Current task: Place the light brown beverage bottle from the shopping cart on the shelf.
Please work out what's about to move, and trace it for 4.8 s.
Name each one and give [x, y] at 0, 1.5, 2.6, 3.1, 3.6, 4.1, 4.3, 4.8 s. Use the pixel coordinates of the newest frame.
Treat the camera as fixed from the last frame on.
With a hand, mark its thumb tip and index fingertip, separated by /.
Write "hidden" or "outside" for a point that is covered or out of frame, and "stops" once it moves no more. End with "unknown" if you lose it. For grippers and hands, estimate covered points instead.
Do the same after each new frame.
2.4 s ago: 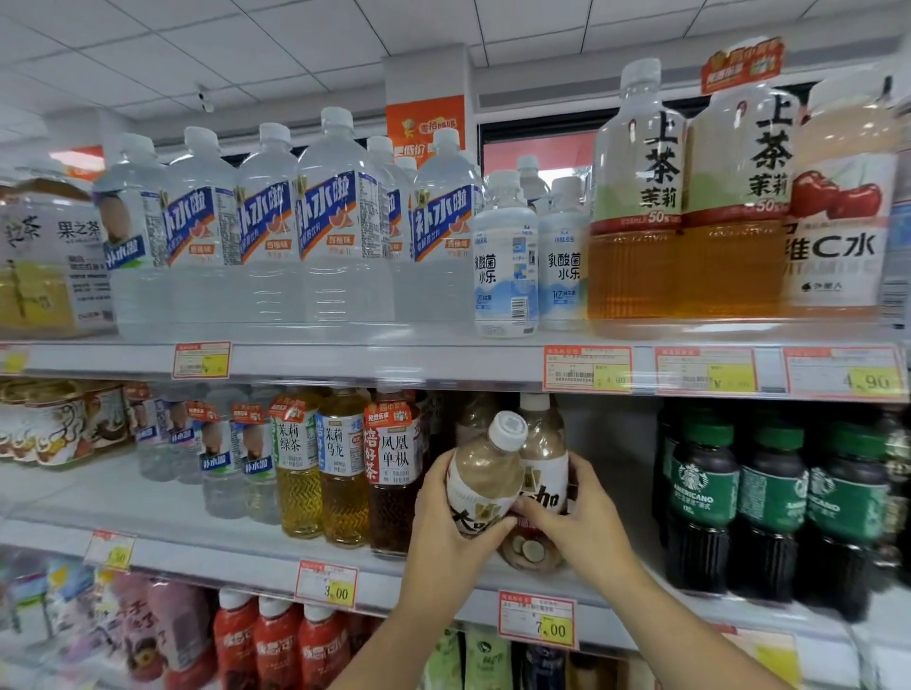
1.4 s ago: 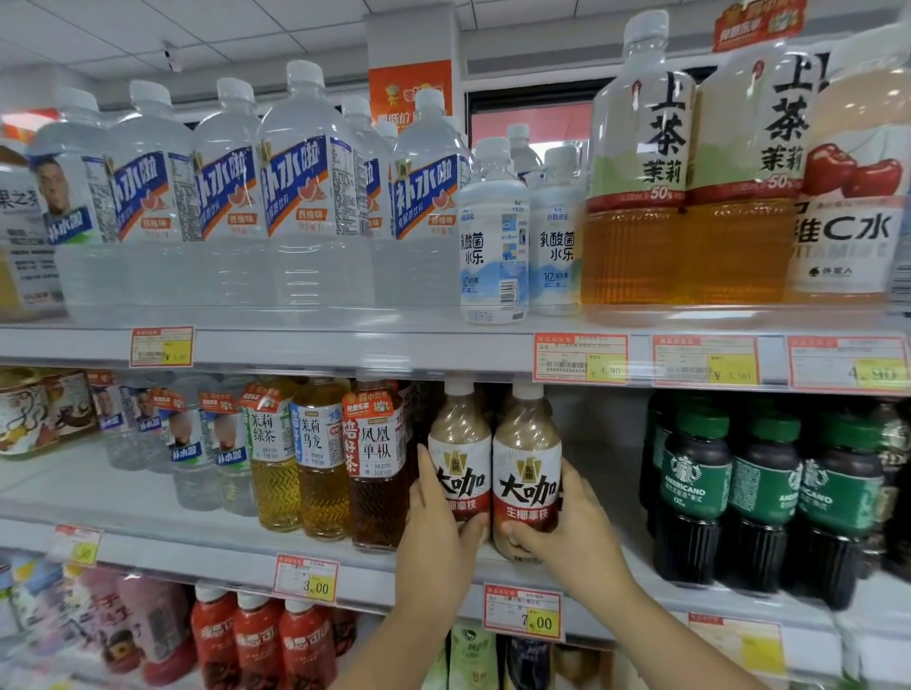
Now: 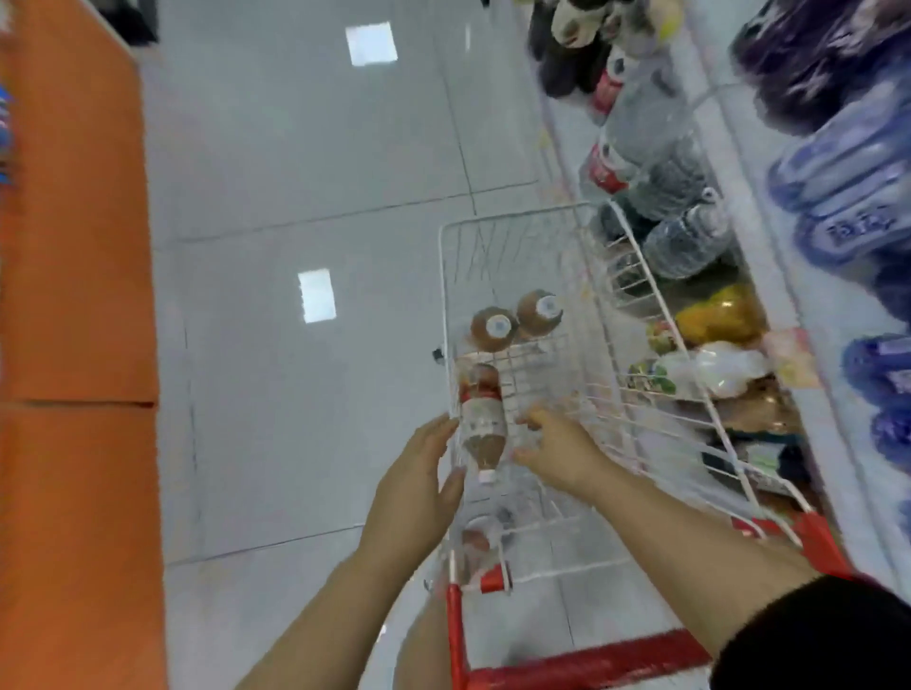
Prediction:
light brown coconut latte bottle: [483, 418] [419, 341] hidden hidden hidden hidden hidden hidden
left hand: [463, 462]/[456, 412] [423, 392]/[382, 322] unknown
right hand: [507, 449]/[515, 416] [547, 303]/[557, 277] unknown

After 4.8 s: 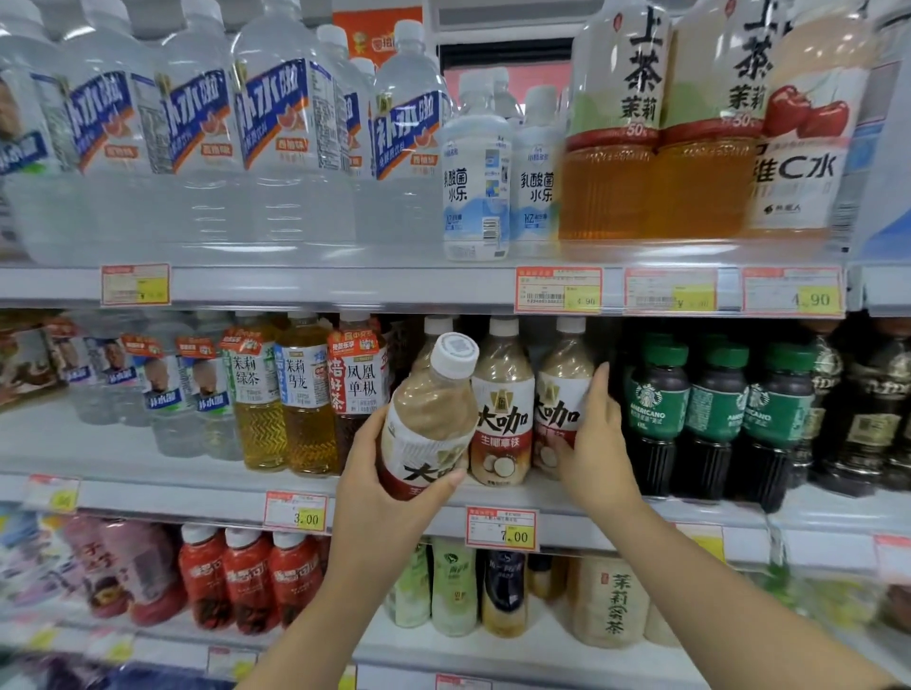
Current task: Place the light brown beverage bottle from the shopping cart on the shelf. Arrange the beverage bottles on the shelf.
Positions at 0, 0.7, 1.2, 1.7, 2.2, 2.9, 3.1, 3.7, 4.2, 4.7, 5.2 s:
light brown coconut latte bottle: [428, 421] [427, 430] [469, 420] [605, 417] [567, 405] [546, 390] stops
light brown coconut latte bottle: [564, 398] [559, 387] [560, 377] [560, 377] [560, 377] hidden hidden hidden hidden hidden hidden
light brown coconut latte bottle: outside outside outside outside outside outside outside outside outside outside [459, 503]
left hand: [468, 479]/[415, 402] [463, 497]/[414, 413] [509, 490]/[456, 409] [567, 460]/[547, 395] [508, 475]/[505, 414] [315, 614]/[323, 576] outside outside outside outside [482, 578]/[426, 479]
right hand: [551, 434]/[608, 359] [543, 422]/[582, 384] [539, 451]/[551, 378] [568, 481]/[601, 397] [542, 462]/[577, 397] [358, 628]/[345, 608] outside outside outside outside [473, 445]/[469, 410]

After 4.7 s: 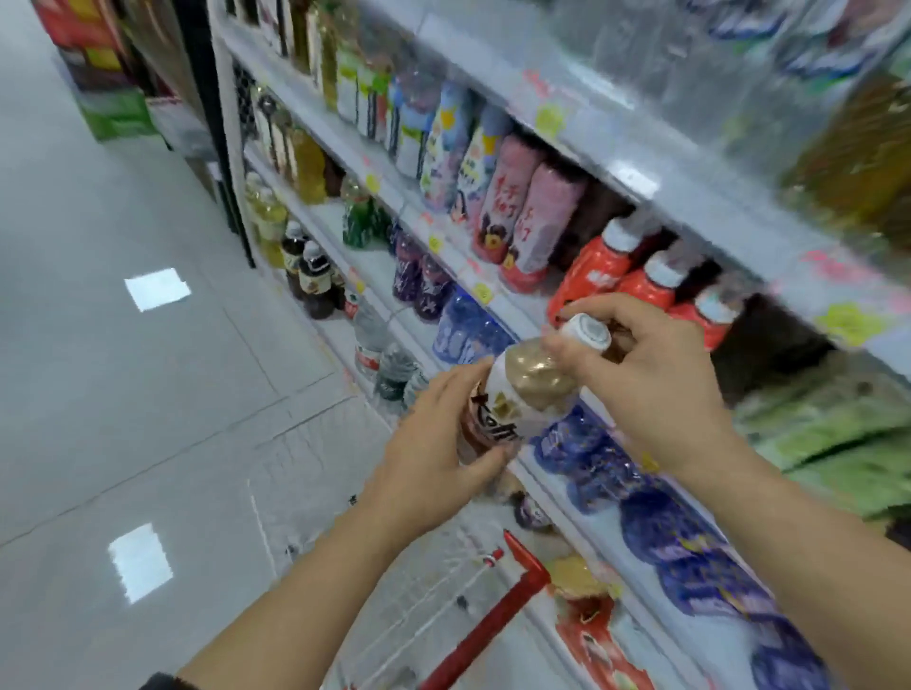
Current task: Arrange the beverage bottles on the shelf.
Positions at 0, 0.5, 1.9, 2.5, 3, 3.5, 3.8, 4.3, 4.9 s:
light brown coconut latte bottle: [527, 391] outside outside outside outside outside outside outside outside
left hand: [523, 441]/[504, 354] outside outside outside outside outside outside outside unknown

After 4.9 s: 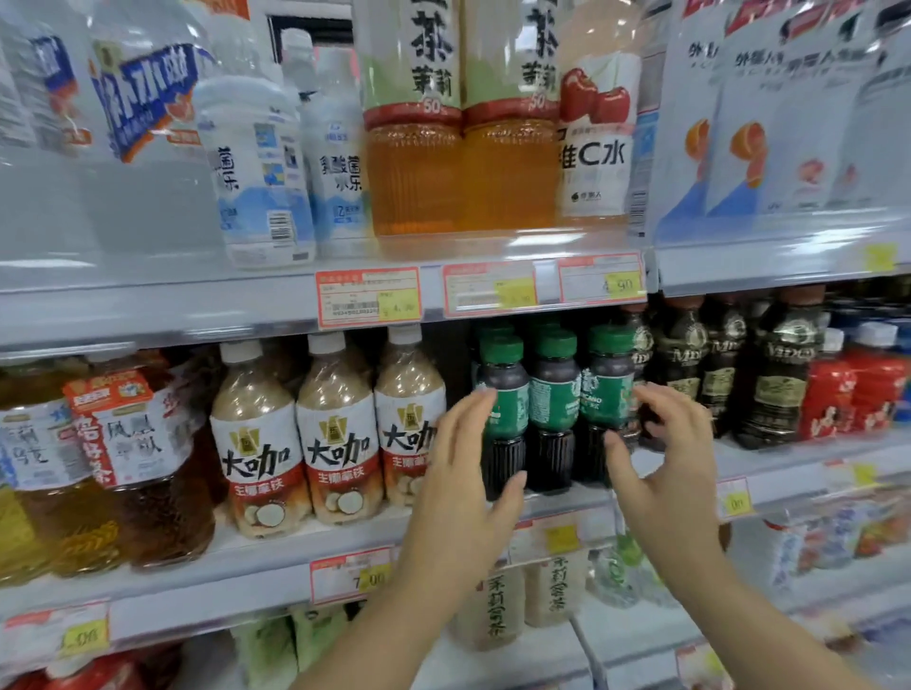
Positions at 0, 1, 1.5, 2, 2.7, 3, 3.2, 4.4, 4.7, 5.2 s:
green-capped Starbucks Americano bottle: [503, 415] [516, 413] [518, 413] [530, 439] [549, 477] [544, 476] [549, 477] [518, 409] [519, 407] [512, 412]
green-capped Starbucks Americano bottle: [552, 410] [552, 410] [552, 410] [573, 405] [566, 408] [564, 400] [566, 397] [559, 339] [557, 323] [557, 323]
green-capped Starbucks Americano bottle: [606, 403] [667, 416] [656, 421] [692, 416] [687, 422] [678, 421] [679, 419] [569, 396] [570, 407] [564, 411]
left hand: [527, 464]/[501, 381] [541, 431]/[476, 369] [529, 426]/[475, 377] [608, 387]/[553, 327] [575, 420]/[552, 331] [564, 414]/[540, 327] [568, 414]/[544, 324] [537, 431]/[508, 367] [538, 432]/[510, 364] [534, 445]/[496, 378]
right hand: [607, 428]/[629, 384] [626, 444]/[669, 378] [619, 447]/[656, 382] [648, 437]/[702, 384] [646, 445]/[691, 387] [640, 444]/[681, 386] [641, 445]/[683, 384] [543, 414]/[569, 356] [546, 426]/[561, 369] [560, 440]/[570, 388]

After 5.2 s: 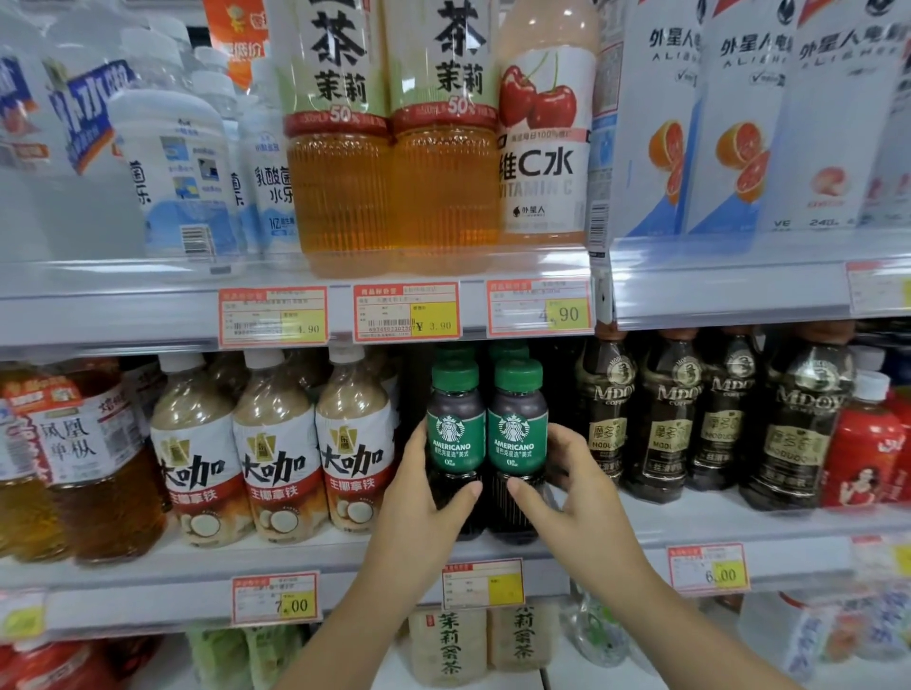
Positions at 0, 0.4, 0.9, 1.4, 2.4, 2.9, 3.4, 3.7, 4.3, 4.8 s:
green-capped Starbucks Americano bottle: [517, 447] [516, 445] [516, 436] [515, 430] stops
left hand: [480, 482]/[446, 404] [474, 486]/[446, 400] [474, 475]/[445, 393] [486, 469]/[450, 383] [478, 388]/[434, 338] [479, 451]/[439, 370] [476, 452]/[442, 370] [479, 473]/[436, 380] [645, 468]/[608, 383] [616, 431]/[563, 368]
right hand: [506, 480]/[528, 421] [498, 488]/[518, 401] [501, 476]/[517, 394] [495, 467]/[523, 387] [484, 429]/[510, 338] [496, 479]/[536, 372] [493, 479]/[536, 371] [500, 487]/[536, 393] [681, 453]/[698, 389] [652, 462]/[694, 386]

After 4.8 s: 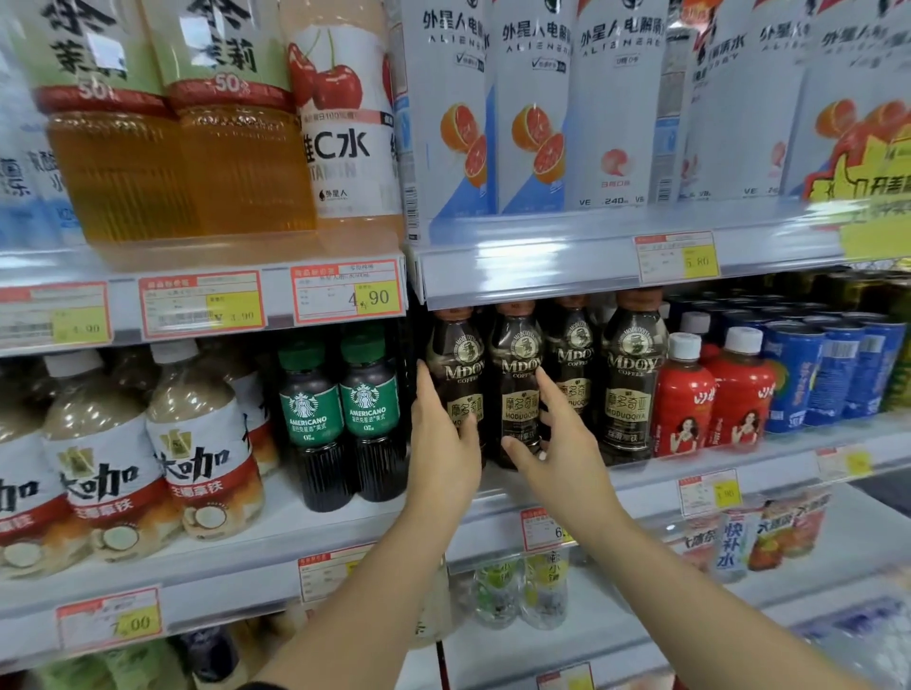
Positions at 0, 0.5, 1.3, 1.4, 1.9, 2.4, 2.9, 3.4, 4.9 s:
dark MDOY coffee bottle: [631, 377] [628, 377] [645, 377] [644, 374] [543, 459] [522, 477] [550, 443] [552, 437] [559, 451]
dark MDOY coffee bottle: [571, 363] [571, 363] [571, 363] [571, 363] [581, 371] [554, 373] [566, 372] [559, 368] [572, 368]
left hand: [471, 408]/[419, 351] [511, 435]/[499, 364] [641, 427]/[603, 372] [654, 414]/[611, 354] [585, 481]/[554, 412] [564, 493]/[525, 431] [590, 450]/[568, 403] [598, 429]/[571, 395] [599, 448]/[571, 414]
right hand: [500, 433]/[537, 359] [601, 355]/[666, 298] [626, 368]/[650, 303] [634, 399]/[651, 318] [591, 404]/[595, 337] [565, 395]/[579, 350] [566, 359]/[571, 319] [576, 362]/[559, 327] [592, 358]/[578, 314]

